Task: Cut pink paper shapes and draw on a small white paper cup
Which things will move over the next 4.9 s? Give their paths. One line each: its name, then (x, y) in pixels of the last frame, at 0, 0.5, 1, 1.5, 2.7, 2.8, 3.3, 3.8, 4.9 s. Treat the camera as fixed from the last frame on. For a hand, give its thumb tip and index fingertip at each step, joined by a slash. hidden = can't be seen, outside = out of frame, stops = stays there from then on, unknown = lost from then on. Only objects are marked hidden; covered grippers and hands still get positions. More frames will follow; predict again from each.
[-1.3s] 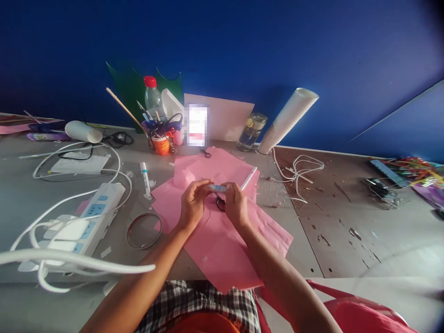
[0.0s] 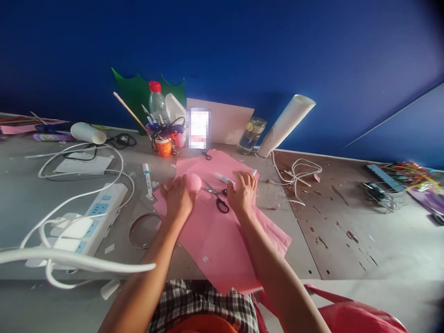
round pink paper cone: (194, 182) (210, 185) (217, 190) (219, 192) (218, 191) (218, 192) (214, 192) (214, 182) (243, 170)
small white paper cup: (302, 105) (302, 105) (302, 105) (302, 105) (302, 105) (302, 105) (302, 105) (296, 104) (348, 40)
left hand: (193, 191)/(188, 175) (207, 192)/(209, 177) (219, 198)/(214, 178) (216, 191)/(213, 180) (212, 188)/(209, 181) (212, 187)/(209, 181) (208, 186)/(207, 184) (203, 185)/(205, 178) (198, 178)/(197, 172)
right hand: (231, 182)/(230, 174) (220, 189)/(223, 175) (223, 187)/(226, 175) (228, 185)/(228, 176) (236, 179)/(237, 173) (235, 178)/(236, 173) (231, 178)/(228, 175) (306, 106)/(301, 105) (348, 56)/(331, 56)

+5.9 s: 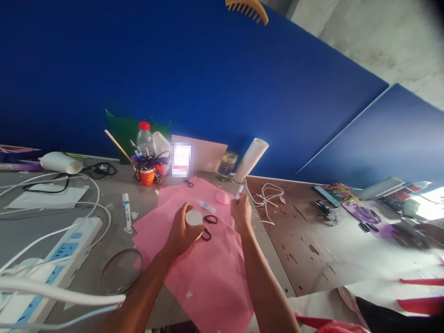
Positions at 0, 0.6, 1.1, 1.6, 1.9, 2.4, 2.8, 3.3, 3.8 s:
white marker pen: (215, 204) (196, 208) (197, 210) (193, 208) (191, 206) (191, 206) (197, 201) (189, 199) (186, 199)
left hand: (202, 224)/(190, 203) (190, 217)/(188, 205) (191, 213)/(192, 210) (186, 212)/(189, 209) (185, 210)/(186, 211) (184, 210)/(184, 215) (183, 213)/(190, 209) (179, 213)/(183, 211) (176, 212)/(180, 217)

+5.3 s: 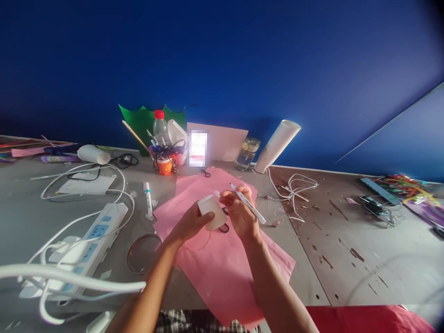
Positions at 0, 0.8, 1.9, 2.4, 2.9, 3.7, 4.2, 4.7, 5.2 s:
small white paper cup: (212, 212) (214, 213) (215, 207) (222, 209) (219, 209) (215, 206) stops
white marker pen: (248, 203) (242, 215) (243, 215) (244, 202) (244, 205) (244, 212) (244, 216) stops
left hand: (218, 212)/(215, 208) (218, 211)/(216, 203) (222, 221)/(215, 203) (220, 213)/(219, 201) (222, 212)/(220, 210) (215, 205)/(217, 209) (220, 208)/(221, 204) stops
right hand: (237, 200)/(238, 191) (227, 204)/(224, 207) (238, 196)/(237, 188) (233, 201)/(232, 189) unknown

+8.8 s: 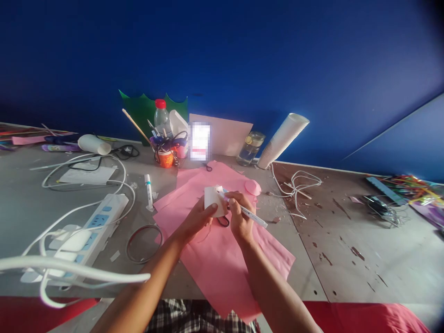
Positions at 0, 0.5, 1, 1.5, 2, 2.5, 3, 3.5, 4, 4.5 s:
white marker pen: (245, 210) (243, 210) (244, 210) (247, 206) (247, 208) (245, 208) (248, 205) (247, 206) (249, 204) (249, 202)
left hand: (221, 201)/(222, 197) (221, 202)/(221, 196) (221, 201)/(221, 197) (219, 200)/(221, 196) (221, 202)/(221, 196) (221, 202)/(221, 196) (220, 202)/(221, 192) (221, 202)/(222, 193) (219, 201)/(220, 196) (212, 196)/(220, 197)
right hand: (232, 198)/(224, 197) (230, 198)/(222, 198) (231, 198)/(223, 198) (236, 194)/(227, 194) (233, 197)/(229, 197) (231, 198)/(227, 198) (236, 193)/(232, 195) (234, 195)/(230, 197) (241, 192)/(235, 192) (243, 190)/(235, 185)

